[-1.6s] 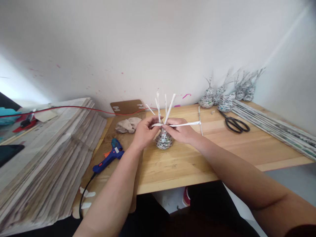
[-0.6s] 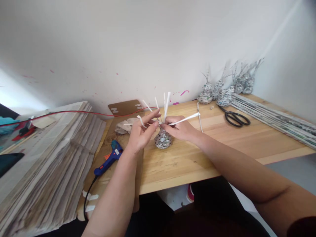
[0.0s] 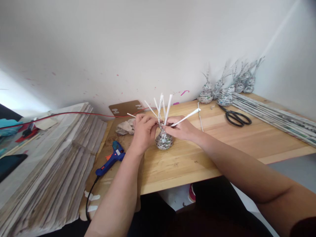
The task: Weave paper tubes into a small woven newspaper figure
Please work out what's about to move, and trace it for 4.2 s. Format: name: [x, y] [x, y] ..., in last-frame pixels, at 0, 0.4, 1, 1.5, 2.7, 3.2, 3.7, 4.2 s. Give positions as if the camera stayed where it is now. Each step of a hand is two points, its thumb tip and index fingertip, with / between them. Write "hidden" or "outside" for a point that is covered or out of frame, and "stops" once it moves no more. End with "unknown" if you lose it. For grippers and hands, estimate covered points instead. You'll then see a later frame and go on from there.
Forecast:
left hand: [158, 124]/[161, 122] [157, 128]/[161, 126] [159, 127]/[157, 122] [160, 121]/[156, 122] [161, 129]/[159, 129] [158, 124]/[155, 126] [161, 126]/[158, 128] [160, 125]/[157, 128]
right hand: [163, 128]/[169, 132] [163, 129]/[168, 132] [164, 126]/[166, 130] [163, 126]/[166, 129] [164, 129]/[165, 127] [165, 126]/[162, 120] [163, 126]/[164, 126] [163, 122]/[160, 124]

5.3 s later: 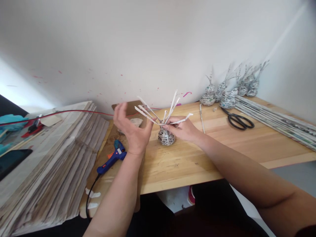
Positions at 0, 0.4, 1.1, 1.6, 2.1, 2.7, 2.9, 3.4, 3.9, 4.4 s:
left hand: [154, 118]/[128, 103] [166, 124]/[160, 117] [157, 122]/[149, 120] [156, 126]/[163, 121] [160, 123]/[157, 120] [162, 126]/[164, 126] [162, 125]/[161, 124] [161, 125]/[160, 126] [159, 123]/[155, 127] [157, 119]/[155, 119]
right hand: [163, 127]/[164, 129] [163, 126]/[161, 127] [163, 125]/[169, 127] [164, 125]/[170, 128] [164, 124]/[168, 129] [165, 127]/[169, 128] [165, 124]/[166, 117] [163, 129]/[160, 125] [163, 125]/[166, 126] [164, 126]/[166, 128]

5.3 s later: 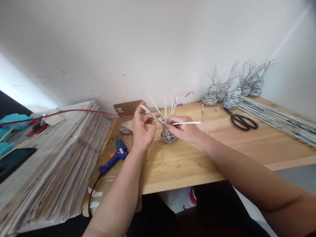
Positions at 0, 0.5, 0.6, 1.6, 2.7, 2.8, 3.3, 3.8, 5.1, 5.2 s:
left hand: [158, 120]/[148, 104] [163, 124]/[165, 124] [163, 124]/[165, 125] [161, 124]/[159, 126] [160, 123]/[161, 122] [158, 122]/[159, 118] [160, 124]/[159, 117] [163, 124]/[159, 124] stops
right hand: [166, 126]/[169, 129] [166, 126]/[169, 128] [165, 126]/[168, 128] [169, 117]/[175, 121] [166, 122]/[171, 126] [166, 121]/[170, 126] [165, 125]/[166, 127] [165, 126]/[165, 128] [164, 127]/[163, 127] [163, 128]/[164, 128]

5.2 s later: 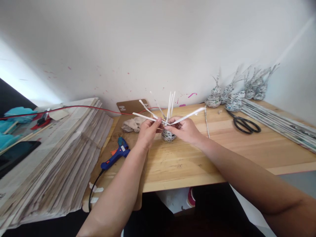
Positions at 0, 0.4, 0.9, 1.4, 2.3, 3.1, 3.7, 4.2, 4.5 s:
left hand: [164, 118]/[162, 122] [165, 120]/[163, 124] [165, 121]/[163, 127] [165, 121]/[161, 123] [165, 124]/[168, 123] [165, 124]/[166, 123] [164, 124]/[167, 123] [165, 122]/[169, 121] [169, 122]/[171, 123]
right hand: [165, 127]/[166, 127] [165, 127]/[167, 128] [166, 126]/[167, 129] [166, 123]/[169, 126] [168, 125]/[169, 128] [168, 121]/[167, 119] [170, 118]/[170, 122] [170, 119]/[167, 122] [172, 116]/[169, 119]

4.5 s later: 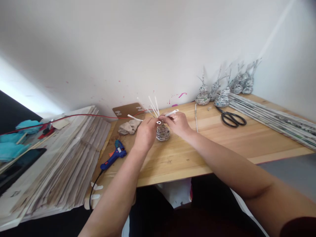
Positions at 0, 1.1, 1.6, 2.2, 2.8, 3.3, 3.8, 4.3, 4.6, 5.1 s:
left hand: [158, 123]/[160, 123] [162, 128]/[165, 124] [163, 125]/[165, 125] [156, 124]/[158, 124] [155, 123]/[158, 123] [154, 122]/[156, 118] [151, 120]/[150, 114] [145, 120]/[144, 117] [154, 122]/[157, 121] [157, 124]/[157, 124]
right hand: [159, 116]/[158, 119] [165, 108]/[165, 116] [165, 108]/[164, 116] [163, 122]/[160, 117] [160, 121]/[158, 119] [158, 125]/[154, 119] [159, 121]/[159, 120] stops

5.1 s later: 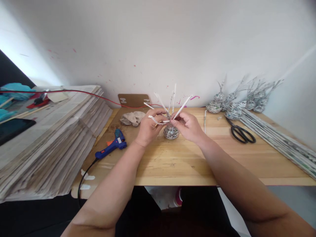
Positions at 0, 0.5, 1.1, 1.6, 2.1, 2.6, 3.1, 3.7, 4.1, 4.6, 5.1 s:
left hand: [168, 122]/[168, 121] [168, 121]/[168, 123] [171, 121]/[167, 123] [167, 120]/[166, 120] [169, 114]/[167, 118] [168, 114]/[169, 112] [169, 116]/[165, 112] [172, 117]/[168, 118] [171, 117]/[170, 119] [170, 118]/[169, 119] [170, 115]/[169, 116]
right hand: [171, 121]/[171, 120] [170, 121]/[171, 120] [171, 124]/[171, 123] [171, 120]/[170, 122] [170, 121]/[171, 123] [171, 121]/[173, 118] [172, 119]/[174, 119] [174, 117]/[178, 116] [172, 122]/[176, 121] [172, 121]/[175, 118] [171, 119]/[171, 117]

